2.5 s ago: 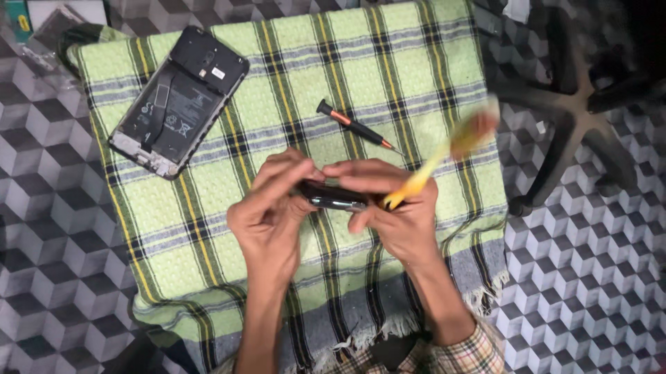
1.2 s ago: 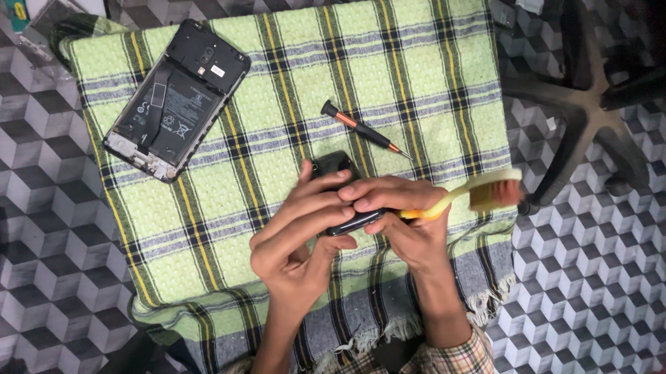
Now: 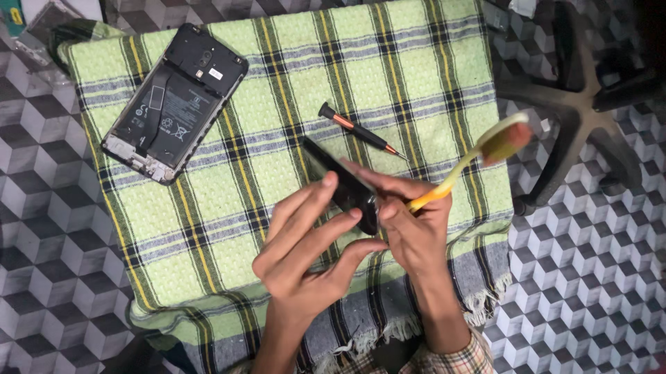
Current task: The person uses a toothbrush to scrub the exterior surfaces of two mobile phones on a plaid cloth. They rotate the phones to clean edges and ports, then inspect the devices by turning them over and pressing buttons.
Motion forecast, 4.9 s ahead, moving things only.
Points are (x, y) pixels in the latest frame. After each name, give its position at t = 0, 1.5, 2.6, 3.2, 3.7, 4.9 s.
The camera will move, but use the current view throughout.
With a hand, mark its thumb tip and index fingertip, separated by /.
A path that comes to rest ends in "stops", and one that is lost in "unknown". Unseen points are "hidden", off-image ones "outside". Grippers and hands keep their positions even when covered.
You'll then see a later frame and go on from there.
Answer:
small black keypad phone: (343, 185) (352, 201) (332, 189) (336, 192) (336, 195) (346, 211)
yellow and orange toothbrush: (463, 166) (418, 261) (411, 286) (429, 161) (420, 161) (414, 195)
left hand: (382, 242)/(355, 206) (329, 228)/(327, 207) (320, 239)/(319, 224) (324, 236)/(298, 196) (318, 237)/(301, 204) (303, 218)/(297, 201)
right hand: (387, 205)/(376, 173) (339, 239)/(340, 208) (340, 241)/(348, 223) (370, 203)/(384, 165) (367, 202)/(381, 165) (378, 204)/(385, 189)

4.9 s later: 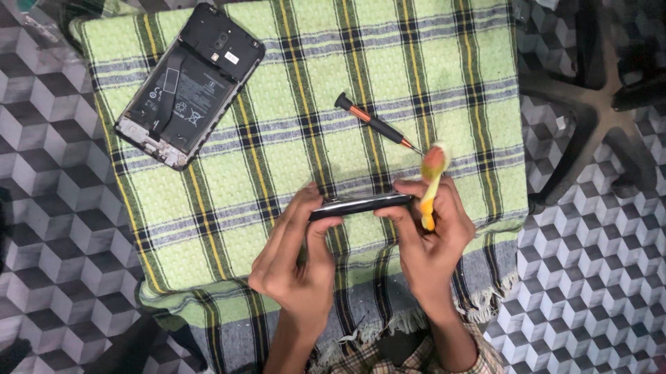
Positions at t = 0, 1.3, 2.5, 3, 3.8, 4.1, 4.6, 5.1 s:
small black keypad phone: (360, 205) (370, 193) (356, 206) (358, 213) (362, 203) (358, 204) (356, 204) (351, 203)
yellow and orange toothbrush: (431, 191) (448, 165) (419, 193) (421, 165) (394, 157) stops
left hand: (316, 209)/(310, 192) (337, 211)/(348, 182) (361, 238)/(323, 181) (380, 244)/(322, 170) (372, 237)/(358, 218) (369, 234)/(354, 217) (363, 233)/(345, 215) (362, 234)/(340, 214)
right hand: (391, 199)/(400, 184) (402, 191)/(403, 168) (403, 220)/(400, 200) (419, 191)/(428, 164) (398, 250)/(388, 220) (396, 243)/(386, 226) (381, 251)/(381, 233) (369, 247)/(374, 234)

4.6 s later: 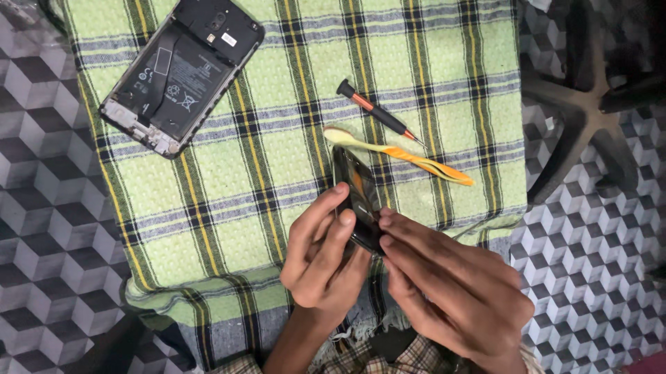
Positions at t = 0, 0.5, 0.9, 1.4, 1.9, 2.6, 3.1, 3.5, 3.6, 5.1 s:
small black keypad phone: (360, 199) (355, 199) (357, 201) (353, 200) (358, 186) (352, 192) (348, 189) (346, 190) (346, 189) (368, 183)
left hand: (364, 229)/(349, 211) (363, 230)/(343, 210) (375, 232)/(351, 219) (367, 232)/(335, 210) (347, 241)/(327, 195) (338, 238)/(321, 192) (335, 234)/(318, 190) (334, 233)/(313, 190) (334, 234)/(313, 191) (389, 242)/(382, 220)
right hand: (387, 250)/(390, 231) (375, 246)/(381, 232) (373, 249)/(384, 234) (368, 246)/(382, 230) (367, 245)/(368, 221) (356, 247)/(360, 223) (350, 249)/(356, 223) (345, 242)/(351, 219) (345, 242)/(351, 222) (394, 235)/(404, 204)

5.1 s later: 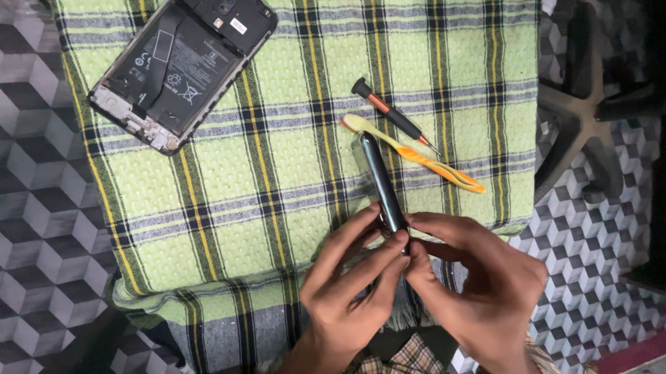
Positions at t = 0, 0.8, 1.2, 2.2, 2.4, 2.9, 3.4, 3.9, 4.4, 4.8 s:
small black keypad phone: (385, 190) (380, 198) (360, 202) (361, 168) (364, 171) (365, 169) (362, 185) (388, 212) (397, 237) (390, 239)
left hand: (402, 251)/(400, 230) (399, 260)/(370, 213) (404, 238)/(317, 138) (407, 200)/(335, 103) (408, 203)/(343, 102) (402, 206)/(348, 103) (386, 213)/(347, 119) (407, 247)/(371, 232) (381, 232)/(376, 177) (374, 236)/(386, 179)
right hand: (410, 246)/(423, 215) (411, 252)/(427, 201) (403, 261)/(393, 217) (399, 230)/(397, 199) (397, 231)/(395, 196) (385, 227)/(391, 190) (428, 189)/(428, 170) (418, 221)/(448, 162) (393, 241)/(402, 184) (384, 243)/(391, 184)

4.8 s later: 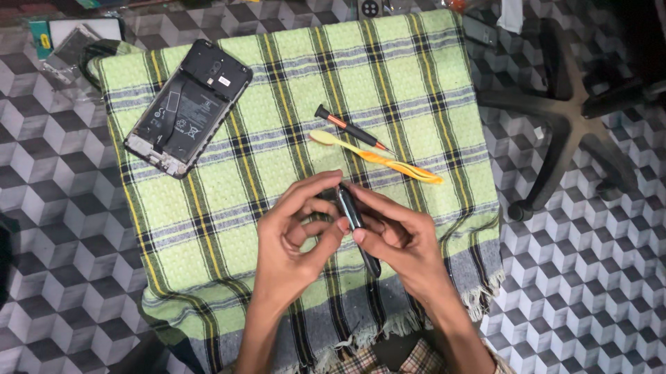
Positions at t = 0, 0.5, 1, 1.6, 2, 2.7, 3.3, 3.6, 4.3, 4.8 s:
small black keypad phone: (358, 230) (344, 224) (330, 196) (323, 186) (317, 191) (312, 188) (310, 186) stops
left hand: (342, 227)/(339, 178) (335, 223)/(325, 173) (326, 207)/(305, 150) (337, 218)/(295, 139) (337, 229)/(282, 143) (339, 235)/(278, 153) (334, 235)/(268, 149) stops
right hand: (357, 237)/(356, 187) (336, 279)/(336, 185) (357, 258)/(329, 180) (339, 248)/(327, 175) (332, 242)/(317, 178) (349, 237)/(326, 183) (345, 232)/(321, 184) (341, 232)/(320, 184) (344, 227)/(320, 179) (342, 230)/(317, 180)

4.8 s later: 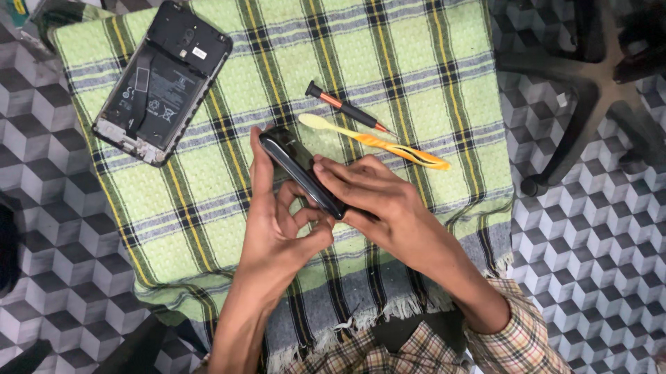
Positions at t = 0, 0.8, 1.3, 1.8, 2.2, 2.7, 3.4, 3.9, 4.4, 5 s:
small black keypad phone: (303, 172) (328, 186) (330, 203) (324, 198) (321, 195) (317, 194) (325, 188) (325, 190) (319, 194) (321, 198)
left hand: (333, 229)/(257, 130) (298, 221)/(295, 184) (310, 245)/(297, 219) (307, 247)/(290, 221) (306, 250)/(288, 219) (300, 252)/(280, 218) (293, 238)/(279, 210) (292, 242)/(280, 226) (278, 228)/(270, 212) (282, 239)/(276, 222)
right hand: (343, 221)/(315, 168) (328, 245)/(317, 221) (323, 207)/(322, 173) (322, 203)/(317, 177) (321, 204)/(311, 180) (316, 215)/(329, 166) (343, 216)/(305, 170) (349, 213)/(309, 175) (341, 221)/(301, 172) (352, 222)/(306, 179)

